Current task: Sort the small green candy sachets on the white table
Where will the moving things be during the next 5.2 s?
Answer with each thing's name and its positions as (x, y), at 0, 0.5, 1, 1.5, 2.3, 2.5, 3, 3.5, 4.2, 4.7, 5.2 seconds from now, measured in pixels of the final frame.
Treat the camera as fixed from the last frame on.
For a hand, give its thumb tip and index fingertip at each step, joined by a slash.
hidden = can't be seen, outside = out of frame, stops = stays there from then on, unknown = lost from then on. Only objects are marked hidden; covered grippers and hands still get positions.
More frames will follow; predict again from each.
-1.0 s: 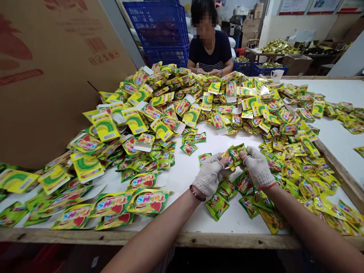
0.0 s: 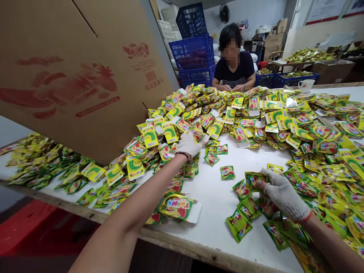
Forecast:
bunch of green and yellow candy sachets: (255, 180) (260, 176) (263, 173) (257, 185) (253, 186) (253, 184) hidden hidden hidden hidden hidden
yellow-green candy box: (198, 136) (234, 176) (243, 182) (245, 190) (247, 191) (248, 189) (251, 193) (218, 200) stops
yellow-green candy box: (200, 138) (200, 138) (200, 138) (200, 138) (200, 138) (200, 138) (200, 138) (200, 138) (200, 138) (197, 137) (218, 148)
bunch of yellow and green candy sachets: hidden hidden hidden hidden hidden hidden hidden (275, 170) (255, 195) (253, 189) (259, 179)
left hand: (206, 144)/(196, 134) (230, 171)/(230, 168) (240, 189)/(238, 175) (240, 199)/(244, 180) (241, 197)/(246, 178) (241, 197)/(246, 176) (239, 205)/(244, 185) (226, 171)/(225, 168) (254, 185)/(252, 189) (217, 150)/(221, 147) (215, 158)/(216, 149)
right hand: (254, 181)/(253, 178) (260, 175)/(255, 170) (262, 172)/(261, 170) (255, 183)/(259, 187) (254, 185)/(258, 190) (259, 186)/(262, 192) (245, 209)/(243, 215) (276, 171)/(277, 168) (255, 197)/(262, 197) (252, 190)/(249, 189) (256, 178)/(254, 177)

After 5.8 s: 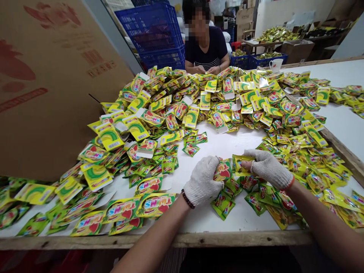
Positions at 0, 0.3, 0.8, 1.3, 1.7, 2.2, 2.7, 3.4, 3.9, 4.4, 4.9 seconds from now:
yellow-green candy box: (222, 170) (224, 174) (225, 172) (223, 170) (226, 176) (225, 173) (224, 169) (194, 183) (169, 194) stops
bunch of yellow and green candy sachets: (242, 164) (245, 176) (242, 161) (239, 167) (237, 171) (236, 167) hidden hidden hidden hidden hidden
bunch of yellow and green candy sachets: hidden hidden hidden hidden hidden hidden hidden (258, 161) (254, 156) (233, 174) (231, 174)
yellow-green candy box: (156, 204) (156, 204) (156, 204) (156, 204) (156, 204) (156, 204) (156, 204) (124, 204) (120, 201) stops
left hand: (219, 179)/(221, 163) (219, 180)/(222, 166) (222, 181)/(223, 169) (222, 179)/(221, 168) (220, 184)/(225, 170) (219, 180)/(223, 166) (222, 177)/(221, 159) (194, 198)/(196, 191) (226, 165)/(223, 166) (233, 166)/(232, 172) (196, 142)/(195, 139)
right hand: (241, 164)/(237, 162) (245, 175)/(243, 178) (243, 158)/(240, 162) (241, 164)/(245, 172) (241, 168)/(240, 173) (237, 168)/(234, 168) (230, 177)/(223, 172) (262, 162)/(256, 156) (254, 159)/(259, 161) (233, 174)/(239, 177) (230, 173)/(231, 175)

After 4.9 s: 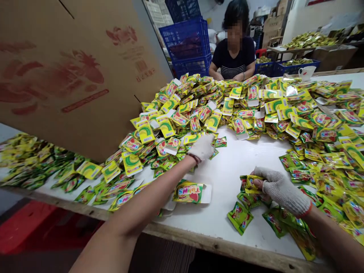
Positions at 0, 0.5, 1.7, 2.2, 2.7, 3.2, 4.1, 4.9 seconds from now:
yellow-green candy box: (191, 193) (191, 193) (191, 193) (191, 193) (187, 181) (198, 171) stops
yellow-green candy box: (192, 139) (216, 147) (248, 181) (244, 183) (217, 187) (189, 192) stops
bunch of yellow and green candy sachets: (251, 184) (255, 174) (259, 177) hidden hidden hidden hidden hidden
bunch of yellow and green candy sachets: hidden hidden hidden hidden hidden (251, 187) (255, 186) (261, 173)
left hand: (217, 145)/(216, 143) (219, 150)/(217, 148) (242, 188)/(243, 170) (240, 190)/(240, 169) (228, 188)/(226, 177) (253, 190)/(251, 183) (256, 184)/(258, 178) (243, 137)/(250, 133)
right hand: (250, 182)/(250, 184) (258, 173)/(252, 167) (258, 175)/(259, 177) (251, 185)/(246, 186) (254, 197)/(250, 192) (310, 160)/(306, 148) (260, 190)/(268, 189) (258, 175)/(258, 175)

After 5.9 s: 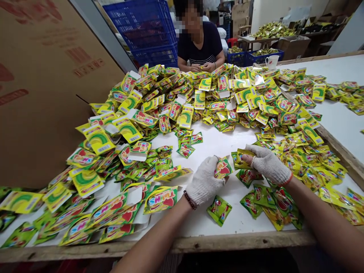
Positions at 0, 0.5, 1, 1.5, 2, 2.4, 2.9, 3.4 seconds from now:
yellow-green candy box: (224, 168) (230, 175) (228, 173) (227, 170) (229, 174) (227, 170) (230, 199) (226, 209)
bunch of yellow and green candy sachets: (243, 159) (241, 169) (236, 165) hidden hidden hidden hidden hidden
left hand: (226, 175)/(221, 166) (224, 182)/(226, 168) (226, 180)/(225, 170) (223, 178)/(224, 162) (232, 172)/(230, 171) (227, 172)/(217, 158) (227, 185)/(226, 184) (226, 190)/(225, 195)
right hand: (241, 158)/(237, 157) (239, 166)/(240, 170) (235, 162)/(236, 166) (235, 168)/(232, 171) (232, 171)/(232, 170) (227, 165)/(232, 157) (235, 184)/(242, 186) (232, 194)/(230, 201)

